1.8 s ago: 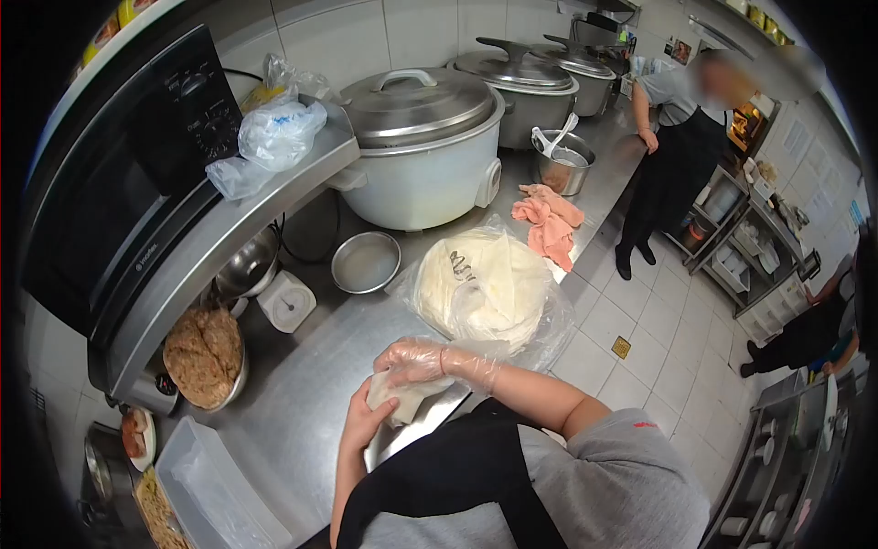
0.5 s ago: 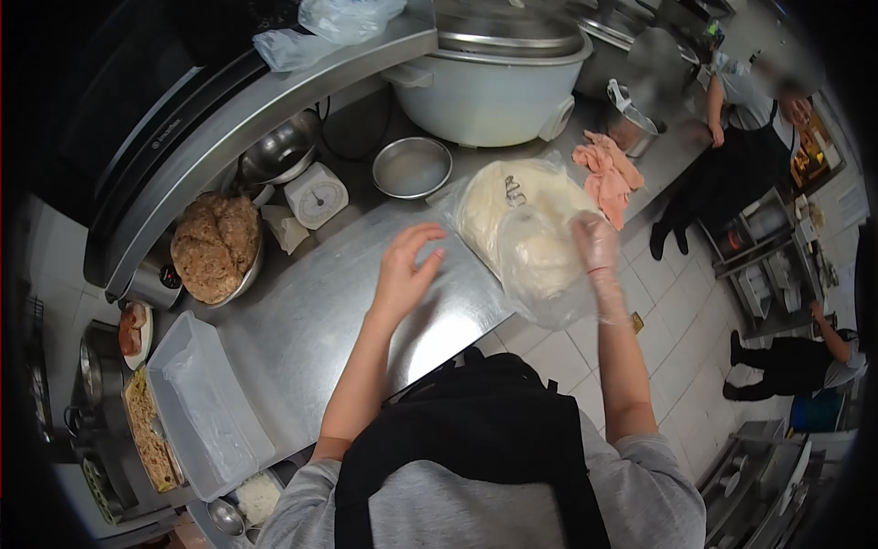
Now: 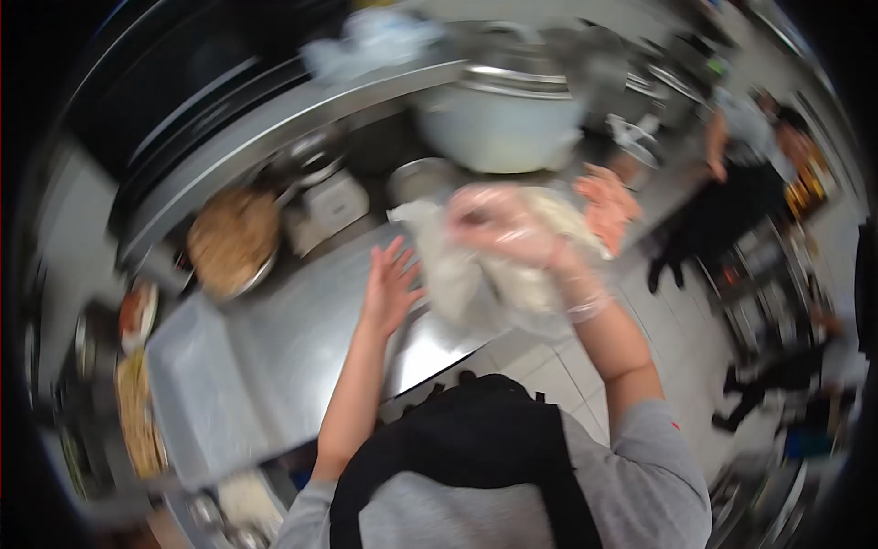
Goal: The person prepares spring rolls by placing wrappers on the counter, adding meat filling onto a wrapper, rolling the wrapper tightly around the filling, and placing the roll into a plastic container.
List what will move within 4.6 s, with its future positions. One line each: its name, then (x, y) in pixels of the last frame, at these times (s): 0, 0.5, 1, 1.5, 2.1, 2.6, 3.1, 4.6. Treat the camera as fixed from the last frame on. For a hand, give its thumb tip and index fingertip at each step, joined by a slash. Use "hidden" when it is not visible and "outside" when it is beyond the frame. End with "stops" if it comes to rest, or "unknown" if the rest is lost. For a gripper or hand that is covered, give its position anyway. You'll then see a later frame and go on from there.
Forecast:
round white spring roll wrapper: (447, 261) (365, 296) (361, 326) (358, 336) (366, 321) stops
left hand: (374, 248)/(403, 241) (346, 301)/(311, 240) (313, 334)/(313, 324) (304, 351)/(288, 333) (284, 359)/(280, 351) stops
right hand: (455, 237)/(453, 230) (357, 264)/(354, 256) (416, 242)/(412, 234) (391, 283)/(394, 277) (222, 202)/(223, 185) (241, 190)/(247, 174) (231, 175)/(237, 156) (293, 161)/(293, 140)

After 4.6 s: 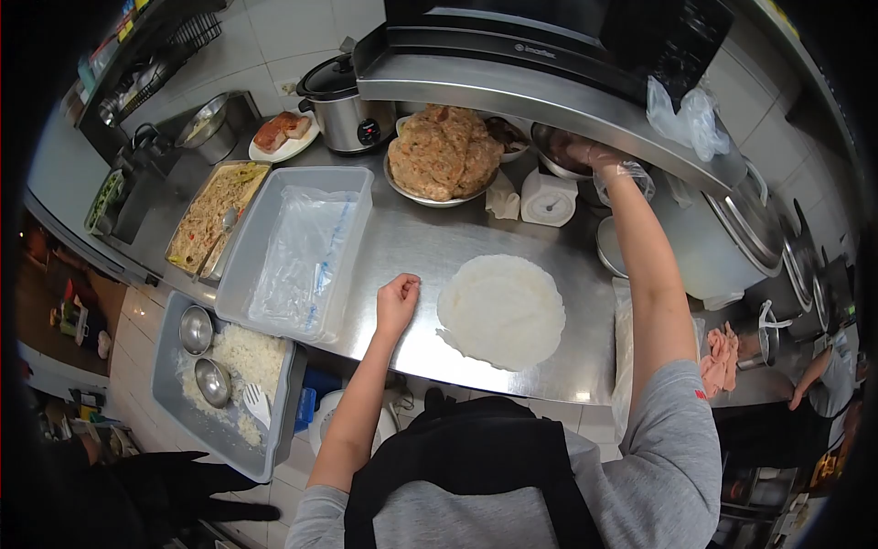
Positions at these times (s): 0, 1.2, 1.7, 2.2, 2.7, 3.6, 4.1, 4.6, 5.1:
portion of ground meat filling: (565, 147) hidden hidden hidden hidden (570, 155) (574, 165) (515, 296) (497, 319)
right hand: (556, 143)/(562, 126) (459, 103)/(469, 89) (462, 109)/(473, 98) (472, 96)/(482, 85) unknown

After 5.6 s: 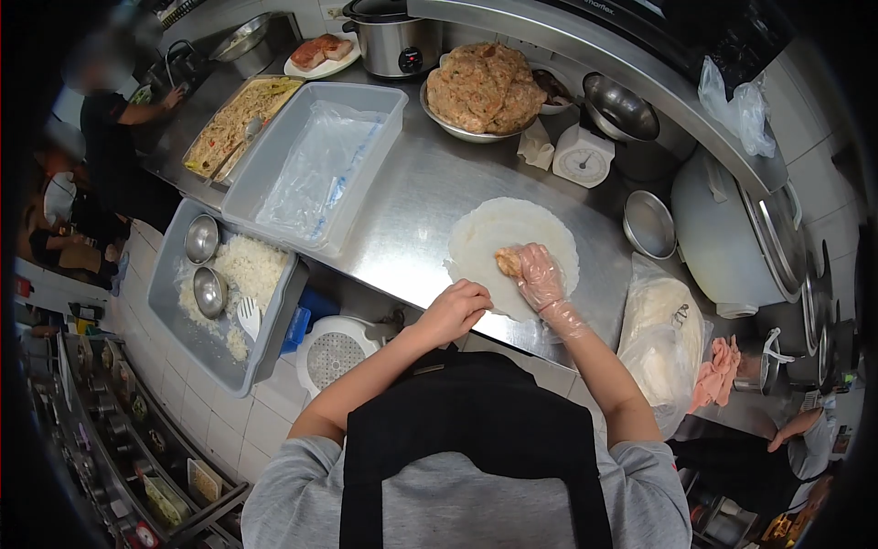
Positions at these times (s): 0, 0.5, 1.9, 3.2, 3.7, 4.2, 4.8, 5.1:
portion of ground meat filling: (509, 264) (502, 258) (488, 253) (477, 247) (474, 247) (480, 248) (476, 245) (471, 245)
left hand: (482, 313)/(489, 307) (479, 317)/(488, 310) (457, 298)/(466, 283) (459, 279)/(460, 207) (461, 281)/(456, 205) unknown
right hand: (508, 277)/(516, 250) (494, 275)/(496, 247) (488, 273)/(498, 245) (481, 263)/(484, 237) (471, 254)/(478, 240) (486, 265)/(494, 244) (475, 256)/(481, 239) (466, 251)/(472, 231)

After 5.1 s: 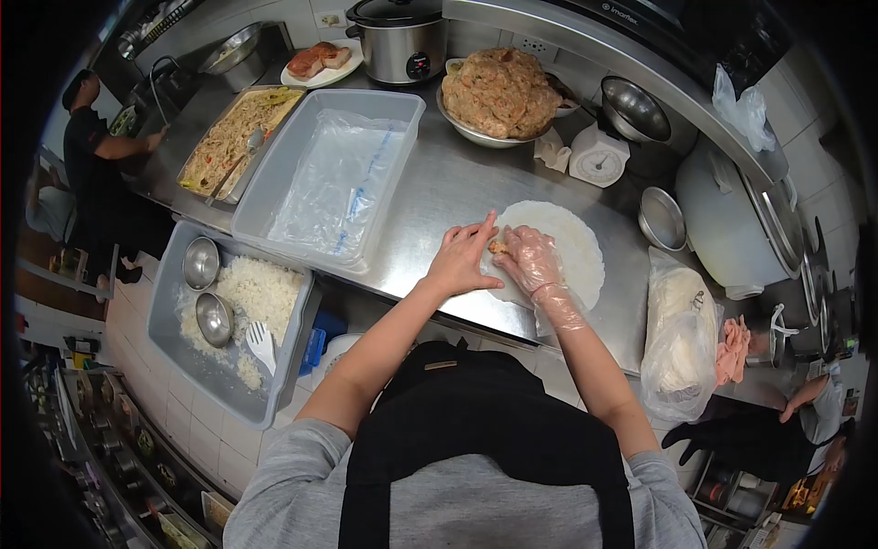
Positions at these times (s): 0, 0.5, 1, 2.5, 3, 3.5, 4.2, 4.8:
portion of ground meat filling: (506, 251) (520, 257) (518, 254) (520, 256) (516, 253) (519, 254) (524, 256) (530, 259)
right hand: (502, 257)/(505, 238) (529, 275)/(536, 252) (535, 265)/(536, 248) (533, 269)/(535, 253) (521, 266)/(523, 243) (530, 270)/(533, 243) (547, 270)/(551, 250) (552, 278)/(555, 257)

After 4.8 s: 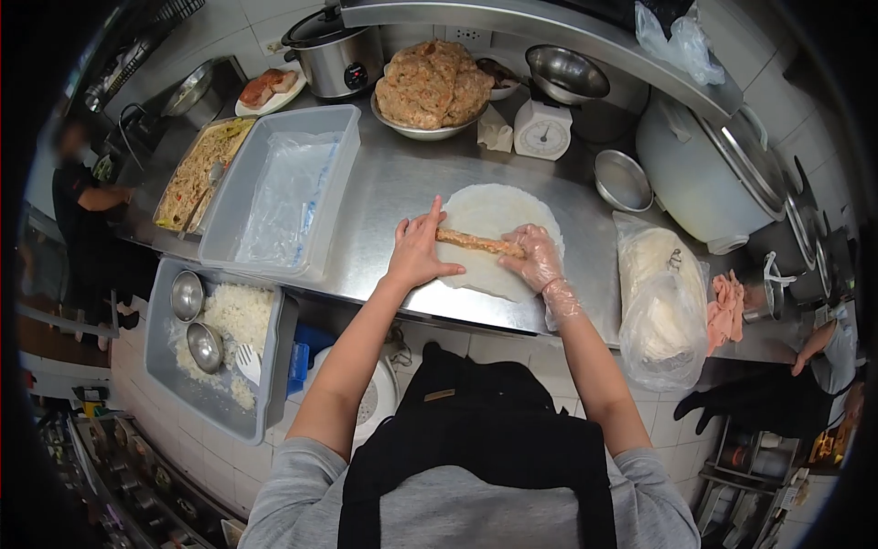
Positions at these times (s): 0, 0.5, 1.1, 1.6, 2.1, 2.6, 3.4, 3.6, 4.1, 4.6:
right hand: (506, 258)/(506, 236) (507, 260)/(506, 237) (519, 252)/(520, 236) (527, 262)/(526, 239) (523, 261)/(523, 239) (503, 254)/(502, 242) (459, 241)/(461, 222) (524, 234)/(522, 227) (523, 261)/(519, 241) (540, 267)/(541, 243)

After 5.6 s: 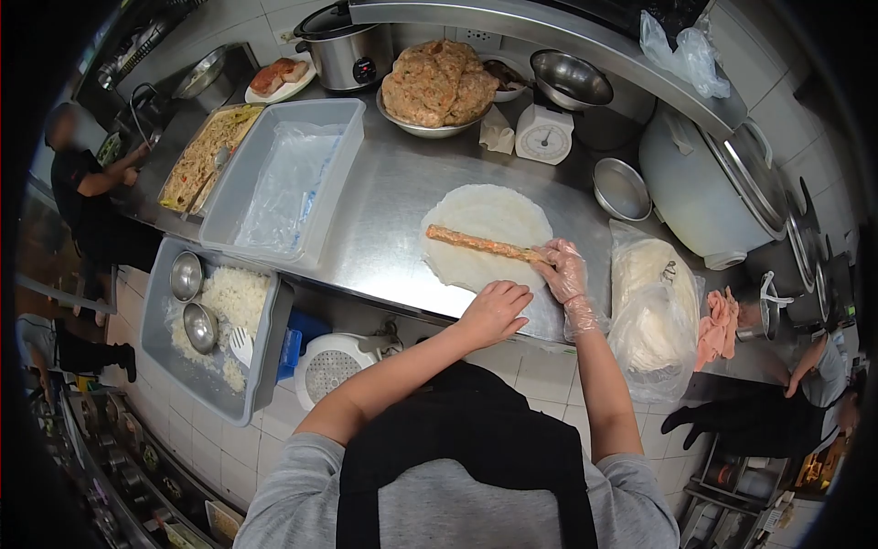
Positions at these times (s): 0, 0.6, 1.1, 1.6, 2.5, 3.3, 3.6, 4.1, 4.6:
round white spring roll wrapper: (487, 240) (487, 240) (487, 240) (487, 239) (499, 222) (492, 221) (491, 224) (494, 224) (486, 230)
portion of ground meat filling: (487, 246) (480, 243) (487, 244) (486, 243) (503, 230) (495, 231) (494, 233) (494, 233) (483, 233)
left hand: (525, 321)/(531, 296) (450, 295)/(456, 275) (444, 289)/(452, 272) (447, 283)/(451, 272) (481, 251)/(494, 221) (522, 248)/(525, 231) (538, 258)/(538, 240) (517, 254)/(516, 234) (482, 245)/(479, 225)
right hand: (533, 269)/(536, 244) (505, 250)/(514, 226) (438, 242)/(440, 223) (531, 265)/(537, 247) (543, 219)/(549, 219) (521, 193)/(525, 202) (518, 190)/(522, 204) (514, 191)/(520, 202) (482, 191)/(486, 199)

